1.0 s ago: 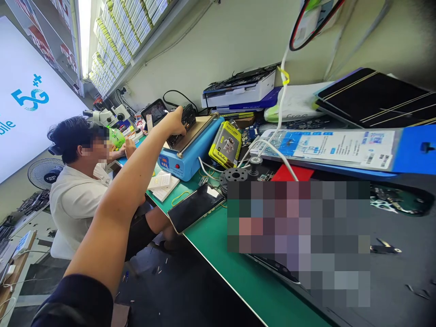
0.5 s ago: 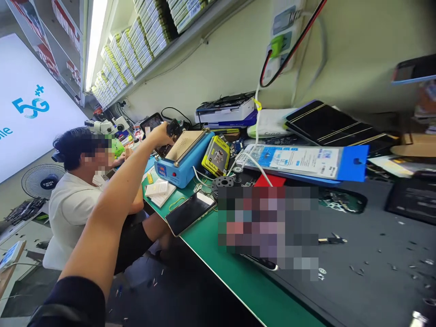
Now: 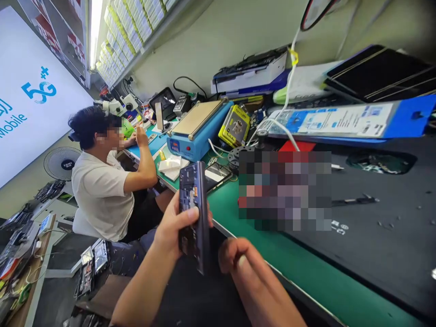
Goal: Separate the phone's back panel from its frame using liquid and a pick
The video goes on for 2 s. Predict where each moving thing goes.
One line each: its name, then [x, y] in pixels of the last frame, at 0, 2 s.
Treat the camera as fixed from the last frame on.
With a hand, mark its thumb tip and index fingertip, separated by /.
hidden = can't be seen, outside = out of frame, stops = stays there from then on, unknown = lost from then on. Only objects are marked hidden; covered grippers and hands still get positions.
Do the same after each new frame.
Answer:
black phone with exposed internals: [194, 216] [200, 256]
left hand: [200, 207]/[194, 201] [203, 260]/[204, 223]
right hand: [232, 257]/[225, 268] [217, 262]/[225, 267]

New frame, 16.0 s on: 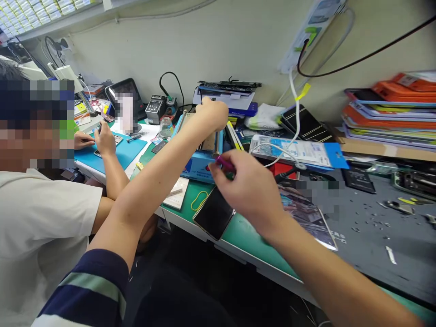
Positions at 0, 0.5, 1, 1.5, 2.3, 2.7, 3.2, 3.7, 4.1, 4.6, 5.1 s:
black phone with exposed internals: [210, 138] [211, 136] [205, 130] [208, 131] [212, 130] [214, 130] [211, 128] [218, 126] stops
purple-handled precision knife: [224, 163] [210, 140] [202, 146] [204, 151] [219, 170] [231, 184] [233, 184] [230, 180] [229, 179] [226, 176] [225, 174]
left hand: [226, 129]/[220, 117] [224, 114]/[224, 108] [212, 110]/[217, 110] [225, 114]/[219, 128] [235, 128]/[219, 130] [238, 134]/[221, 128] [230, 144]/[223, 128] [231, 137]/[224, 131] [228, 130]/[223, 127] [222, 126]/[221, 125] [222, 126]/[220, 126]
right hand: [209, 169]/[214, 168] [198, 147]/[210, 145] [198, 148]/[207, 148] [201, 152]/[211, 150] unknown

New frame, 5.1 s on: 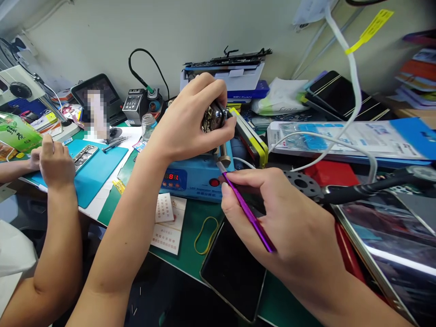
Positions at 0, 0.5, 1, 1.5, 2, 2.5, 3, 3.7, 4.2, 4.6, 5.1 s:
purple-handled precision knife: [245, 207] [246, 206] [253, 203] [261, 202] [252, 203] [249, 204] [247, 204] [248, 203] [249, 204] [250, 204] [258, 203]
left hand: [224, 116]/[221, 117] [226, 115]/[221, 118] [228, 112]/[222, 115] [230, 111]/[223, 114] [229, 110]/[223, 116] [229, 110]/[226, 115] [230, 110]/[222, 115] [234, 110]/[221, 114] [236, 109]/[222, 114] [239, 106]/[220, 115] [238, 106]/[223, 114]
right hand: [225, 188]/[227, 183] [228, 186]/[227, 181] [229, 181]/[226, 176] [232, 179]/[229, 175] [228, 181]/[225, 178] [226, 183]/[224, 179] [223, 183]/[218, 178] [225, 181]/[224, 182] [223, 181]/[219, 180] [226, 181]/[221, 179] [226, 178]/[229, 178]

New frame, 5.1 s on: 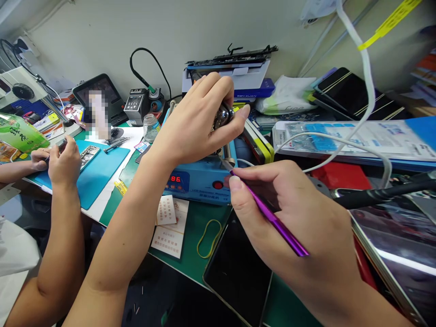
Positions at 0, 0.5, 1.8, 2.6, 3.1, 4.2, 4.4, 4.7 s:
black phone with exposed internals: [221, 115] [221, 115] [221, 114] [220, 116] [220, 115] [213, 113] [215, 114] [210, 103]
purple-handled precision knife: [264, 209] [255, 210] [259, 209] [262, 210] [262, 209] [259, 209] [269, 218] [275, 226]
left hand: [244, 106]/[228, 115] [243, 108]/[227, 116] [246, 108]/[226, 116] [260, 110]/[228, 116] [256, 107]/[227, 116] [253, 111]/[224, 116] [255, 104]/[223, 115] [253, 88]/[218, 105]
right hand: [231, 182]/[234, 182] [228, 186]/[228, 184] [231, 184]/[231, 184] [231, 182]/[231, 178] [232, 180]/[227, 173] [231, 178]/[226, 171] [234, 180]/[229, 170] [231, 181]/[231, 175]

